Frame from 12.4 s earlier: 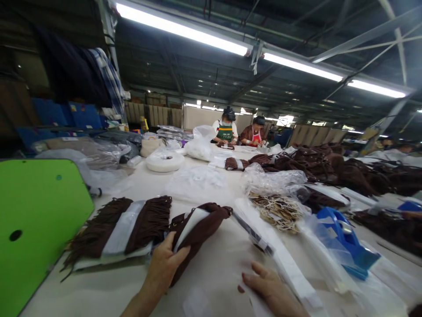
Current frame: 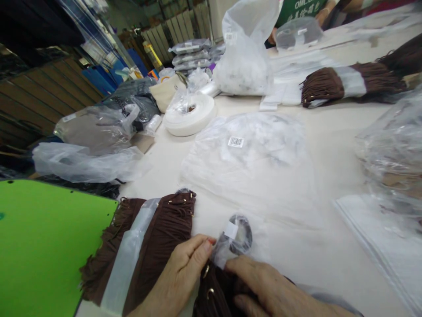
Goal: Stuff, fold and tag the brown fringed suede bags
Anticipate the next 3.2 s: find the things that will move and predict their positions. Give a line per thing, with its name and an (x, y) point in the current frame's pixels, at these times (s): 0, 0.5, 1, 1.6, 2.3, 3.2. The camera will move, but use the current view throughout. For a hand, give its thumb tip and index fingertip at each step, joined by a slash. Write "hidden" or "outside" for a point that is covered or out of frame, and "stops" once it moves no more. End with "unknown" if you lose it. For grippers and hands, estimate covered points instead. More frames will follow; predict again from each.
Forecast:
brown fringed suede bag: (221, 295) (237, 301) (240, 306) (236, 298) (230, 304) (247, 299)
white tissue paper strip: (264, 242) (264, 242) (264, 242) (264, 242) (264, 242) (232, 242)
coiled strap in plastic wrap: (235, 238) (232, 266) (228, 290) (210, 298) (211, 316) outside
left hand: (214, 246)/(221, 250) (218, 279)/(223, 259) (203, 283)/(221, 269) outside/(226, 304) outside outside
right hand: (247, 311)/(217, 281) (258, 261)/(234, 256) (251, 316)/(239, 308) unknown

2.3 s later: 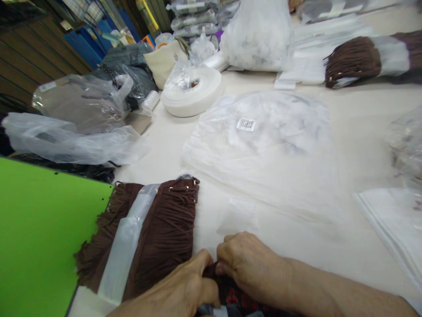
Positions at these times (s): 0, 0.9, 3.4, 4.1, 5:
brown fringed suede bag: (237, 298) (259, 296) outside outside outside
white tissue paper strip: (239, 217) (242, 234) (264, 278) hidden outside
coiled strap in plastic wrap: (218, 311) (238, 315) hidden hidden hidden
right hand: (221, 265)/(225, 271) (248, 208)/(238, 210) (287, 289)/(279, 287) unknown

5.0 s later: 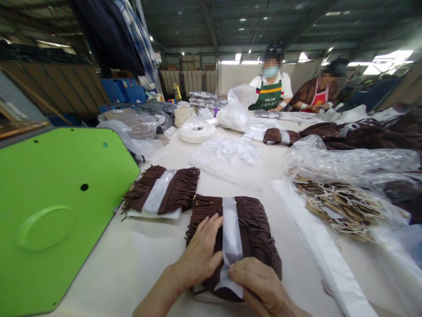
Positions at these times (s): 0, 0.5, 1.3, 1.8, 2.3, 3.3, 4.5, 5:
white tissue paper strip: (231, 238) (232, 237) (231, 240) (232, 251) (234, 251) (232, 226) stops
left hand: (213, 250)/(225, 220) (228, 292)/(237, 275) (232, 303)/(239, 288) (234, 312)/(241, 292) (233, 313)/(240, 294) (231, 261)/(236, 242) (232, 268)/(242, 247) (232, 267)/(241, 247)
right hand: (243, 286)/(228, 279) (248, 312)/(231, 301) outside unknown

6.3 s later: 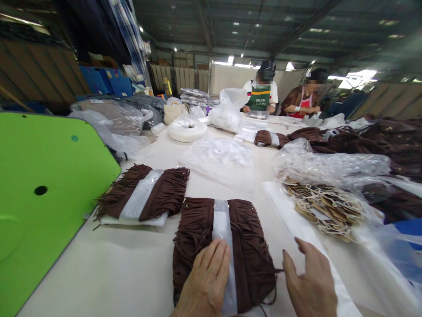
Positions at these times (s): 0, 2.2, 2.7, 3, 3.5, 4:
brown fringed suede bag: (223, 253) hidden (219, 247) (219, 243) stops
white tissue paper strip: (223, 236) hidden (220, 231) (220, 226) (219, 232) (221, 230)
right hand: (281, 249)/(283, 239) outside (279, 278)/(285, 284) (224, 237)/(232, 242) (220, 235)/(223, 231) (225, 205)/(221, 207)

